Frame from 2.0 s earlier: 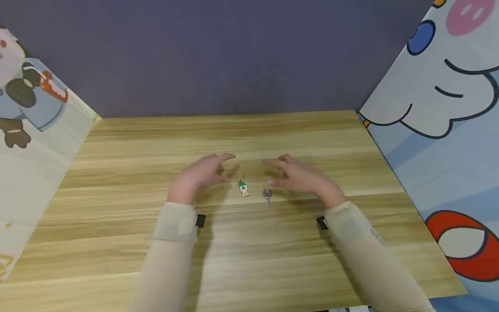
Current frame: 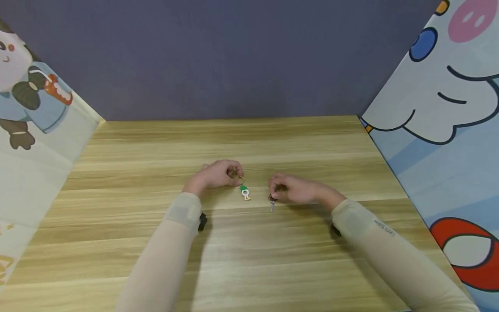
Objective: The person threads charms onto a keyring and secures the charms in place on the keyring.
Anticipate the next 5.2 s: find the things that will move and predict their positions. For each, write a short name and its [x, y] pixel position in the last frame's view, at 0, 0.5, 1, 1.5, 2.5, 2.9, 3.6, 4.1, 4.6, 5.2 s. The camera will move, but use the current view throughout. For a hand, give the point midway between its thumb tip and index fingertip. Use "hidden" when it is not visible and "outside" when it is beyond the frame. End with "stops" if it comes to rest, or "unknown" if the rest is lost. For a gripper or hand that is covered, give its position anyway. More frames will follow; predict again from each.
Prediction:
green and white charm with keyring: [244, 191] [244, 191] [240, 186] [244, 178] [241, 170] [245, 172] [248, 169] [248, 172] stops
small silver key with ring: [272, 200] [274, 186] [286, 174] [283, 166] [272, 163] [267, 163] [263, 157] stops
left hand: [243, 181] [239, 185] [238, 174] [244, 168] [244, 153] [247, 154] [249, 155] [249, 156] [252, 159] [256, 163]
right hand: [275, 198] [277, 183] [279, 165] [280, 161] [268, 162] [261, 162] [258, 156] [256, 159] [255, 160] [255, 164]

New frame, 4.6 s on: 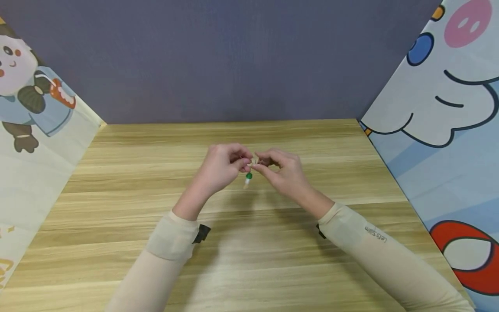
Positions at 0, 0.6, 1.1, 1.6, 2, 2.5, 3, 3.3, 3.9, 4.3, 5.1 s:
green and white charm with keyring: [249, 177] [250, 176] [251, 177] [249, 174] [246, 177] [248, 180] [248, 173] [246, 168] [243, 165] [242, 170] [246, 175]
small silver key with ring: [263, 162] [263, 163] [262, 162] [263, 169] [268, 176] [269, 176] [265, 170] [264, 164] [263, 161] [264, 167] [266, 172]
left hand: [253, 161] [256, 165] [254, 167] [257, 174] [259, 182] [259, 186] [256, 175] [256, 167] [254, 162] [256, 169] [260, 177]
right hand: [255, 162] [255, 166] [255, 166] [258, 175] [261, 185] [262, 186] [258, 175] [259, 166] [257, 162] [258, 172] [261, 177]

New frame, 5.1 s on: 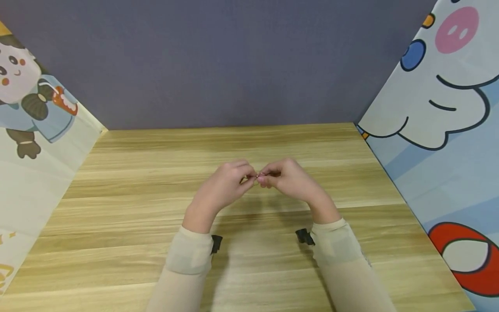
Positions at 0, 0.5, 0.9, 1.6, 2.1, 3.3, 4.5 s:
left hand: [259, 180] [258, 178] [255, 175] [251, 169] [250, 170] [262, 184] [254, 172]

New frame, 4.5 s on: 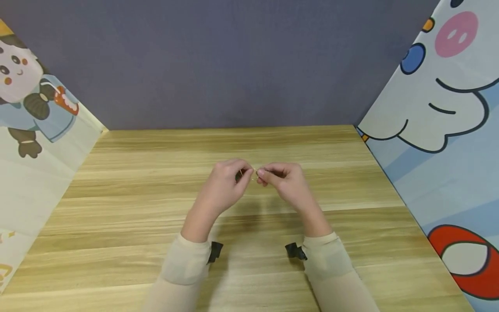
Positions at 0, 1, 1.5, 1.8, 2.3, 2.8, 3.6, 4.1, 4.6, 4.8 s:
left hand: [254, 173] [254, 163] [256, 166] [254, 174] [250, 174] [251, 171] [258, 168] [253, 171] [255, 169] [255, 167]

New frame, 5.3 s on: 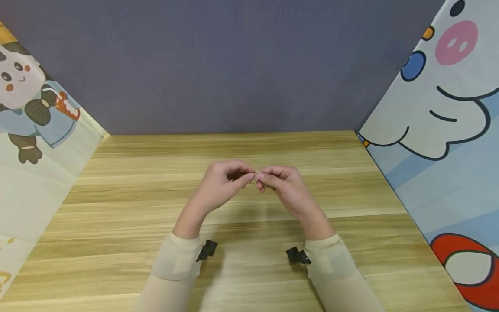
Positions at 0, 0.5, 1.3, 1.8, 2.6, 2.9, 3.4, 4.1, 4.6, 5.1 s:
green and white charm with keyring: [236, 178] [235, 181] [234, 181] [232, 182] [230, 185] [230, 182] [232, 185] [236, 191] [235, 200] [232, 205]
small silver key with ring: [260, 176] [260, 176] [260, 177] [258, 176] [257, 179] [257, 179] [260, 183] [271, 194] [269, 200] [267, 203]
left hand: [256, 176] [256, 178] [253, 176] [250, 177] [250, 180] [249, 177] [250, 185] [246, 195] [239, 205] [237, 212]
right hand: [259, 179] [260, 178] [259, 179] [257, 179] [257, 181] [257, 181] [260, 187] [266, 199] [266, 206] [261, 209]

